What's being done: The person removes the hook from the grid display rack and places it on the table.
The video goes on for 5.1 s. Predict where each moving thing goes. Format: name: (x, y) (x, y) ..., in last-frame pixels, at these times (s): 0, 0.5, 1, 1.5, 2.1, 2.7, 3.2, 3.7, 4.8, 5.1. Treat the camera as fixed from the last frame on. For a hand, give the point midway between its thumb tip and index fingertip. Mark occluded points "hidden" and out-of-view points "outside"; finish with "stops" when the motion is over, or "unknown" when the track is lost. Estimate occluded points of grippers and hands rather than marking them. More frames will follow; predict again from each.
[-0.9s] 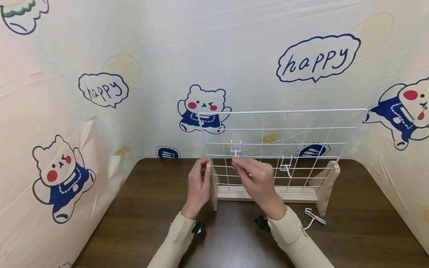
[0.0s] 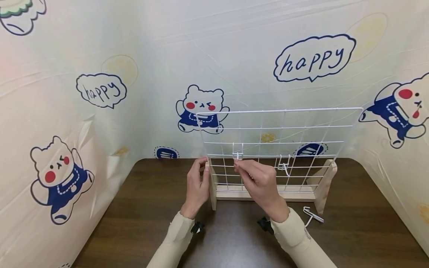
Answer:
white metal hook: (238, 153) (240, 155) (244, 157) (247, 158) (251, 159) (253, 161) (256, 163) (257, 166) (260, 169) (261, 171)
right hand: (229, 165) (231, 166) (235, 168) (237, 169) (242, 170) (244, 172) (246, 173) (248, 176) (251, 181) (252, 182)

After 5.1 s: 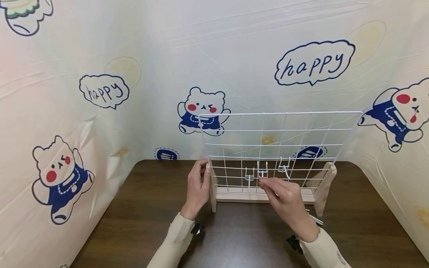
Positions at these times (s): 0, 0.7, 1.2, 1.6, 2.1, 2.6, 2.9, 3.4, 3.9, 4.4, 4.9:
white metal hook: (262, 172) (264, 175) (264, 177) (265, 178) (265, 180) (267, 183) (268, 185) (269, 188) (270, 190) (270, 193) (273, 196)
right hand: (253, 183) (255, 187) (256, 188) (257, 190) (257, 192) (259, 194) (260, 196) (261, 198) (262, 201) (262, 203) (266, 207)

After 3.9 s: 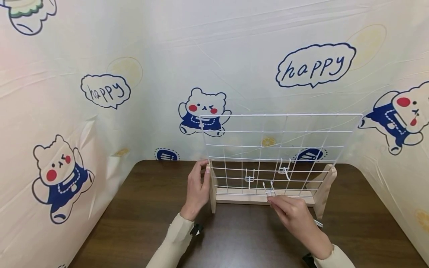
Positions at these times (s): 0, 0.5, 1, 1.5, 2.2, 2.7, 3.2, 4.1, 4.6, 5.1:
white metal hook: (270, 191) (271, 194) (273, 197) (275, 200) (275, 202) (274, 204) (274, 207) (274, 210) (274, 213) (273, 214)
right hand: (263, 202) (263, 204) (266, 208) (267, 211) (266, 212) (267, 215) (267, 217) (268, 221) stops

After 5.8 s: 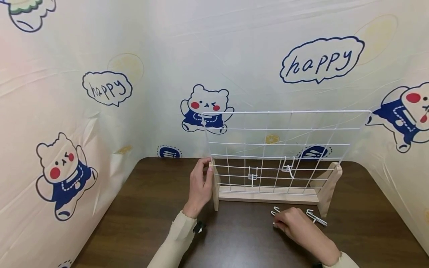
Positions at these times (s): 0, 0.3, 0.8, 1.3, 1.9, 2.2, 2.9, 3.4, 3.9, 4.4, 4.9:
right hand: (270, 226) (271, 227) (270, 229) (271, 230) (272, 231) (272, 232) (270, 230) (267, 222) (266, 218) (267, 214) (270, 210)

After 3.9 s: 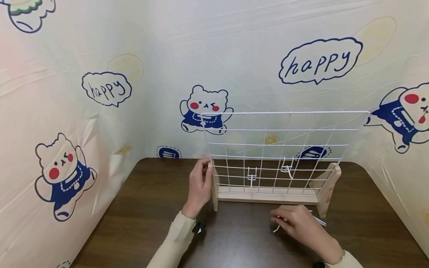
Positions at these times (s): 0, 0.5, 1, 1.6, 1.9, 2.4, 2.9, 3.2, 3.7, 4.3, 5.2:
right hand: (265, 218) (266, 214) (269, 210) (275, 206) (277, 204) (281, 201) (284, 198) (286, 195) (288, 192) (290, 187) (290, 181)

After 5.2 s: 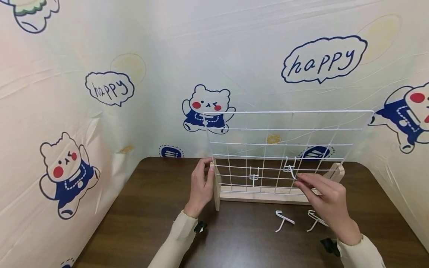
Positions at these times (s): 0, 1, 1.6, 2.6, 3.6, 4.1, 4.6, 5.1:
white metal hook: (290, 167) (289, 167) (289, 167) (290, 169) (292, 164) (291, 168) (287, 171) (283, 178)
right hand: (292, 181) (287, 179) (286, 179) (287, 179) (290, 176) (289, 180) (286, 184) (282, 189)

